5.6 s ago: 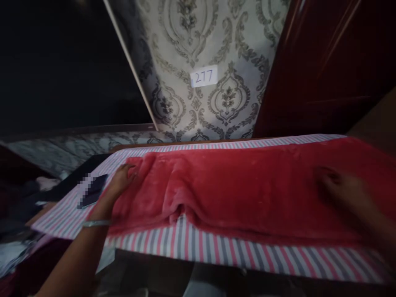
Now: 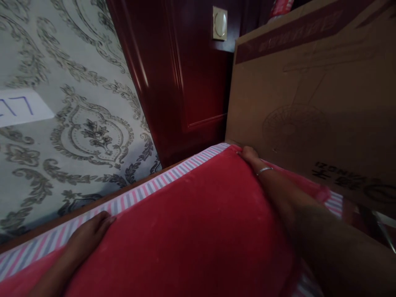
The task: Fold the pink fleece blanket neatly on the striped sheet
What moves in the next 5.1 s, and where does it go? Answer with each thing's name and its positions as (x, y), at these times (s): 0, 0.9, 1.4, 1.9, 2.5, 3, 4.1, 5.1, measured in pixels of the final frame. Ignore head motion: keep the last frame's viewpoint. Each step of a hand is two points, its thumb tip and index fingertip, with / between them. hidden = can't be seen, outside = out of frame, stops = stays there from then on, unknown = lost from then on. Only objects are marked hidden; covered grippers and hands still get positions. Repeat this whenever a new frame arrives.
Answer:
pink fleece blanket: (167, 252) (132, 255) outside outside outside outside outside outside
left hand: (113, 216)/(109, 225) (142, 233)/(141, 213) outside outside outside (242, 279)/(233, 240) outside/(177, 253) unknown

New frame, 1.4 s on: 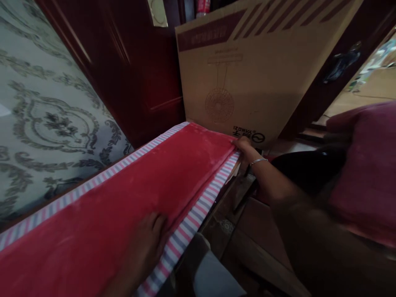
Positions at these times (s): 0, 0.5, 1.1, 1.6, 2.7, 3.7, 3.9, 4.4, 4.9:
pink fleece blanket: (96, 227) (81, 250) (93, 238) (98, 228) (107, 229) (117, 236) (114, 238) (116, 235) (114, 249)
left hand: (166, 228)/(166, 217) (166, 231)/(170, 230) (183, 201)/(186, 201) (182, 191)/(179, 177) (152, 208)/(149, 193) outside outside outside outside

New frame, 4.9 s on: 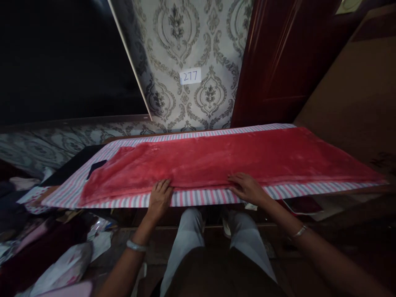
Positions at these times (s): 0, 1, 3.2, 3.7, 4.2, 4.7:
pink fleece blanket: (217, 161) (215, 161) (219, 163) (230, 159) stops
right hand: (230, 186)/(226, 180) (190, 188)/(190, 184) (192, 194)/(186, 182) (213, 160)/(215, 157) (201, 137)/(200, 138) (201, 138)/(200, 134)

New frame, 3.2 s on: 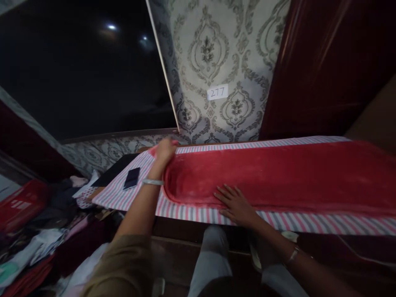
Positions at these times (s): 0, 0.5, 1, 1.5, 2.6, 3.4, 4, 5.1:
pink fleece blanket: (251, 177) (265, 175) (265, 176) (266, 174) (268, 173) (266, 173) (265, 175) (263, 176)
right hand: (221, 209)/(214, 195) (244, 174)/(245, 170) (228, 149)/(228, 150) (228, 149)/(227, 146) (233, 171)/(232, 173) (235, 175)/(235, 172) (234, 186)/(233, 176) (224, 148)/(225, 150)

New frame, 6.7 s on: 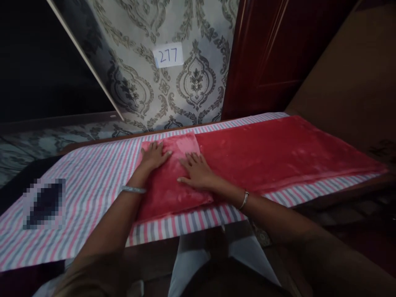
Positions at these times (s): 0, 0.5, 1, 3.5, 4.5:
left hand: (170, 152)/(163, 143) (170, 163)/(165, 152) (183, 200)/(185, 191) (188, 132)/(188, 134) (189, 132)/(187, 136)
right hand: (176, 179)/(179, 158) (187, 180)/(186, 163) (205, 185)/(204, 170) (202, 189)/(208, 193) (194, 204)/(191, 179)

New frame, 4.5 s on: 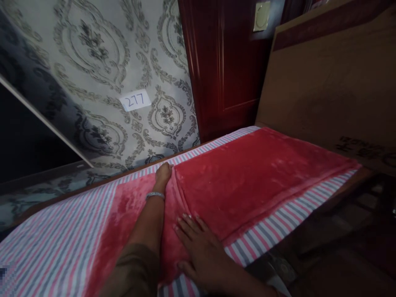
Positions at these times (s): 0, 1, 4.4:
pink fleece blanket: (213, 190) (216, 192) (198, 214)
left hand: (171, 165)/(170, 168) (131, 204)/(129, 198) (58, 274)/(46, 283)
right hand: (180, 266)/(173, 227) (177, 265)/(174, 231) outside/(149, 283)

